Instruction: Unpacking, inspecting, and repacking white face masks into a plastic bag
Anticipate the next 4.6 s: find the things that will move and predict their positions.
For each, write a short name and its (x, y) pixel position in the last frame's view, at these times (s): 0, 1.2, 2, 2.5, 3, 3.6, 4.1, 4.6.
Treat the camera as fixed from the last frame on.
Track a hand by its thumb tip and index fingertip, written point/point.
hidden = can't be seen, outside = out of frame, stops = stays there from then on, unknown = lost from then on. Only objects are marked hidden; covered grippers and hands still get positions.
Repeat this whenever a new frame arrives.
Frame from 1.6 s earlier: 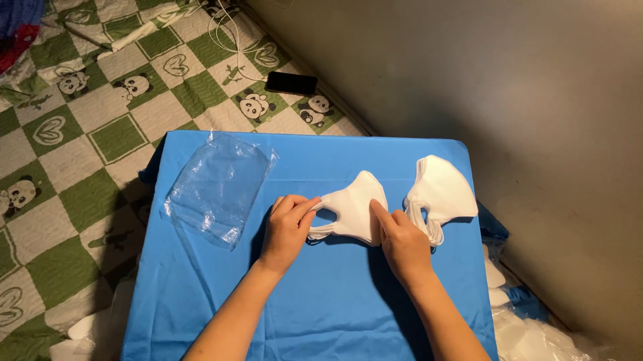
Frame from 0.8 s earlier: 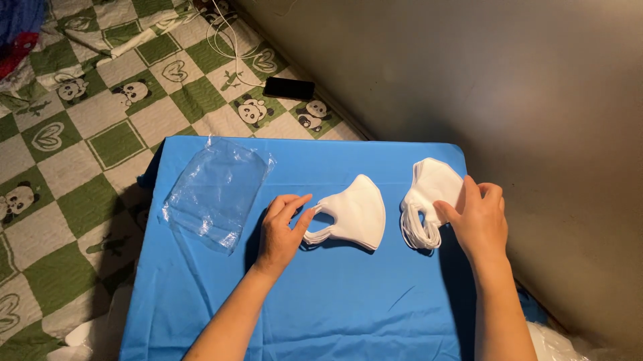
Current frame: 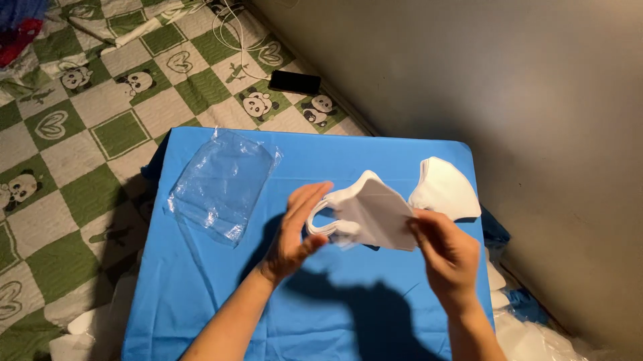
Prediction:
white face mask: (377, 213) (359, 208) (359, 209) (359, 209) (359, 209) hidden hidden hidden
white face mask: (447, 189) (447, 189) (447, 189) (444, 188) (403, 210) (362, 206) stops
left hand: (330, 237)/(329, 188) (320, 210)/(325, 197) (325, 209)/(318, 187) (323, 207)/(317, 187) (329, 222)/(326, 191) (319, 204)/(323, 192) (327, 213)/(328, 193) (321, 212)/(329, 194)
right hand: (414, 231)/(412, 212) (386, 219)/(383, 202) (444, 206)/(473, 178) (449, 201)/(471, 182) (431, 227)/(436, 205) (389, 219)/(396, 192) (385, 218)/(380, 200) (387, 217)/(380, 203)

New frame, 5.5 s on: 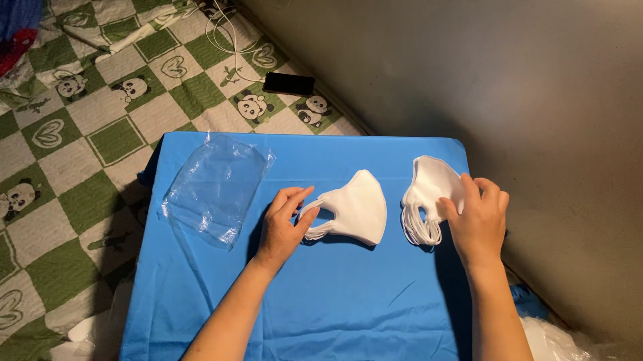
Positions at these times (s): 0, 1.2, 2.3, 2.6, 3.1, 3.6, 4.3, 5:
white face mask: (437, 186) (355, 205) (355, 206) (355, 206) (355, 206) (355, 206) hidden hidden
white face mask: hidden (435, 186) (435, 186) (435, 186) (435, 185) (400, 206) (357, 205) (354, 207)
left hand: (318, 209)/(313, 188) (313, 204)/(315, 189) (319, 211)/(318, 192) (319, 209)/(310, 184) (316, 207)/(310, 185) (326, 230)/(321, 185) (318, 203)/(319, 191) (316, 213)/(321, 196)
right hand: (442, 200)/(465, 177) (381, 222)/(389, 192) (387, 221)/(378, 200) (439, 202)/(456, 174) (443, 200)/(463, 178) (435, 229)/(437, 202) (387, 218)/(394, 191) (382, 218)/(373, 206)

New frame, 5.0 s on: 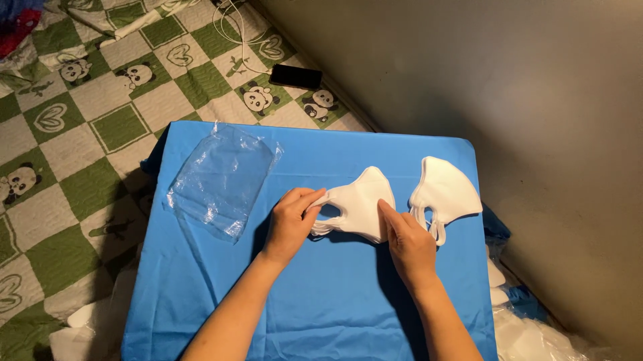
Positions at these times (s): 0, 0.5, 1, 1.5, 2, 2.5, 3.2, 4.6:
white face mask: (446, 189) (446, 189) (446, 189) (444, 185) (393, 205) (368, 202) (362, 205) (369, 205)
left hand: (321, 209)/(328, 192) (327, 210)/(325, 188) (321, 200)/(317, 183) (320, 199)/(317, 183) (335, 227)/(323, 175) (327, 203)/(329, 191) (326, 206)/(333, 192) (322, 200)/(318, 179)
right hand: (388, 216)/(379, 203) (390, 216)/(386, 194) (443, 203)/(475, 175) (453, 198)/(470, 184) (425, 228)/(431, 200) (393, 217)/(405, 187) (384, 218)/(379, 202) (459, 202)/(476, 190)

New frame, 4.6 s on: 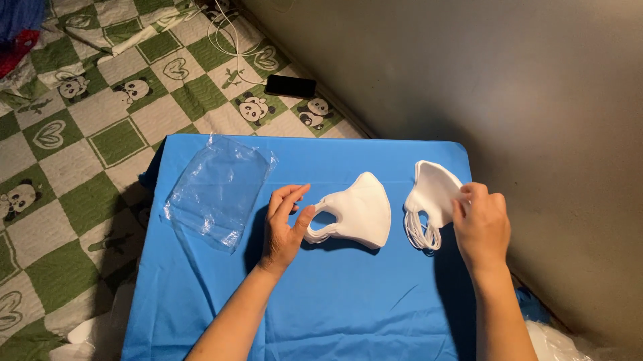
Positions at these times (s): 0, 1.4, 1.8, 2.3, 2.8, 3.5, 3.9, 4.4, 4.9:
white face mask: (436, 191) (359, 207) (357, 207) (361, 208) (361, 208) hidden hidden hidden hidden
white face mask: hidden (440, 189) (440, 189) (440, 189) (432, 186) (370, 209) (361, 203) (358, 207) (357, 207)
left hand: (315, 207)/(310, 186) (324, 211)/(325, 194) (319, 214)/(325, 194) (323, 213)/(319, 189) (313, 206)/(309, 186) (327, 236)/(316, 185) (315, 206)/(315, 189) (329, 215)/(325, 192) (318, 212)/(323, 196)
right hand: (452, 204)/(467, 192) (384, 221)/(383, 195) (383, 220)/(377, 204) (397, 215)/(398, 200) (433, 205)/(460, 182) (406, 224)/(413, 200) (389, 213)/(398, 187) (383, 217)/(382, 196) (385, 215)/(373, 202)

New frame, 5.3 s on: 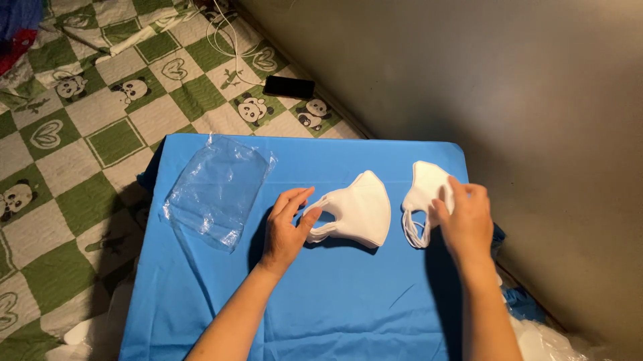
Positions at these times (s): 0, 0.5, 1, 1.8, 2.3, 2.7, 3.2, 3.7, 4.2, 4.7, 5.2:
white face mask: (428, 187) (430, 188) (400, 206) (357, 207) (357, 209) (356, 208) (356, 208) (356, 208) (356, 208) hidden hidden
white face mask: hidden hidden (435, 190) (435, 190) (435, 190) (435, 190) (435, 190) (430, 190) (389, 212) (364, 204) (358, 208)
left hand: (322, 209)/(314, 189) (315, 207)/(311, 189) (325, 230)/(319, 192) (317, 208)/(316, 190) (316, 215)/(326, 200) (320, 217)/(324, 195) (320, 211)/(313, 188) (320, 210)/(311, 187) (323, 238)/(317, 185) (316, 208)/(312, 185) (324, 218)/(323, 193)
right hand: (433, 204)/(450, 182) (434, 204)/(458, 186) (426, 226)/(431, 200) (385, 219)/(390, 192) (382, 221)/(377, 204) (387, 218)/(382, 201) (429, 208)/(457, 178) (434, 206)/(453, 186) (424, 232)/(420, 207) (389, 212)/(401, 184) (377, 219)/(380, 195)

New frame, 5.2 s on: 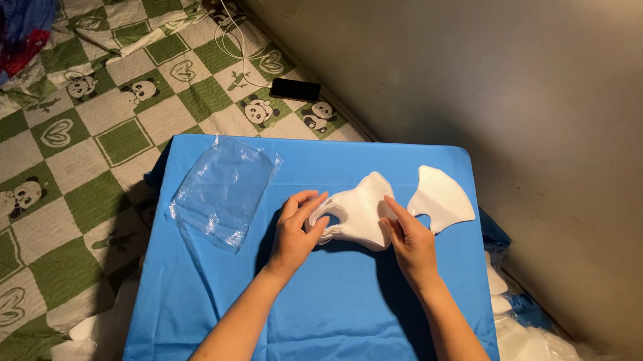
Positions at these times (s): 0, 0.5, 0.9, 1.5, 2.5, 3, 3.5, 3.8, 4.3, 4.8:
white face mask: (441, 197) (441, 197) (441, 197) (434, 212) (364, 208) (370, 213) (370, 213) (370, 213) (370, 213) hidden
white face mask: hidden hidden hidden (443, 192) (443, 192) (443, 192) (436, 194) (437, 192) (401, 201) (357, 211)
left hand: (328, 219)/(328, 195) (325, 218)/(327, 197) (327, 215)/(320, 191) (325, 219)/(326, 196) (332, 215)/(328, 193) (328, 216)/(324, 192) (325, 211)/(322, 189) (338, 220)/(335, 197) (357, 212)/(356, 183) (322, 212)/(322, 195)
right hand: (381, 222)/(384, 198) (395, 218)/(392, 201) (441, 212)/(463, 178) (454, 221)/(450, 212) (387, 221)/(390, 193) (406, 224)/(405, 195) (446, 207)/(470, 184) (458, 205)/(462, 201) (432, 215)/(434, 194) (382, 223)/(390, 195)

